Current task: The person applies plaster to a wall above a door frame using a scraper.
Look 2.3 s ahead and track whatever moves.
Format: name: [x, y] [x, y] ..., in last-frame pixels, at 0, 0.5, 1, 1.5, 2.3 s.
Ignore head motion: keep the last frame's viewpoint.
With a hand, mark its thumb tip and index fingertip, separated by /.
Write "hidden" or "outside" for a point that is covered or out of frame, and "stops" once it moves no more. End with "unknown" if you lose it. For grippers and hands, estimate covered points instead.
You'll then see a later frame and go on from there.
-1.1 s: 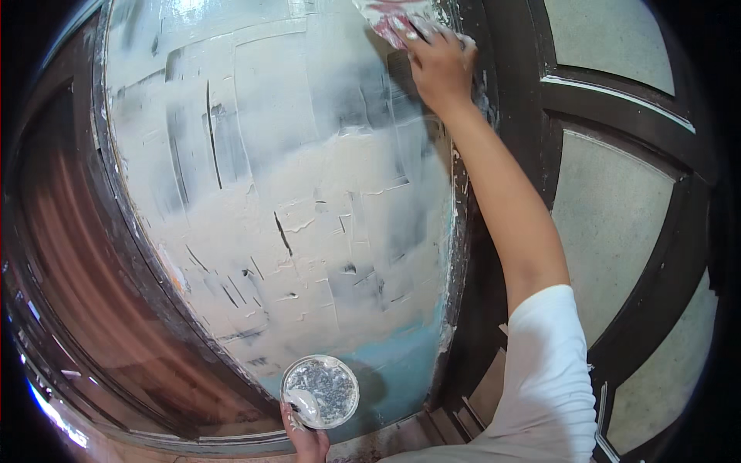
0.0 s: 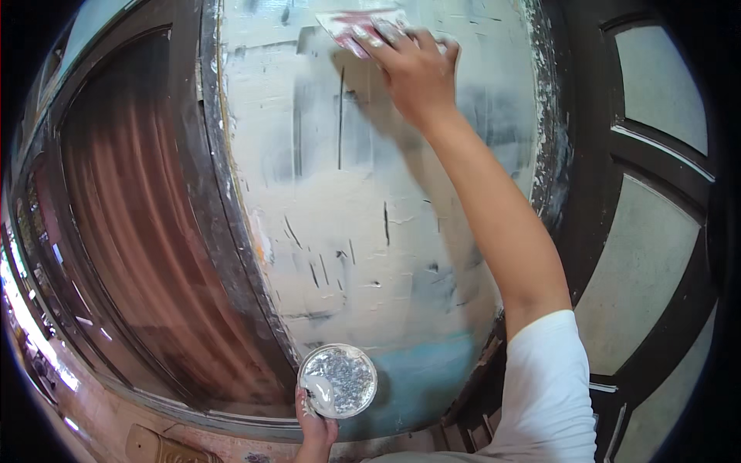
red plaster-smeared scraper: [362, 30] [368, 218] [306, 92] [372, 302] [385, 325]
round metal lid with plaster: [338, 381] [290, 383] [272, 384] [278, 386] [316, 391]
left hand: [300, 390]/[310, 376] [253, 387]/[267, 375] [238, 389]/[251, 378] [243, 389]/[257, 378] [280, 397]/[289, 386]
right hand: [391, 67]/[367, 48] [370, 239]/[361, 224] [321, 136]/[306, 114] [375, 323]/[375, 310] [412, 320]/[403, 303]

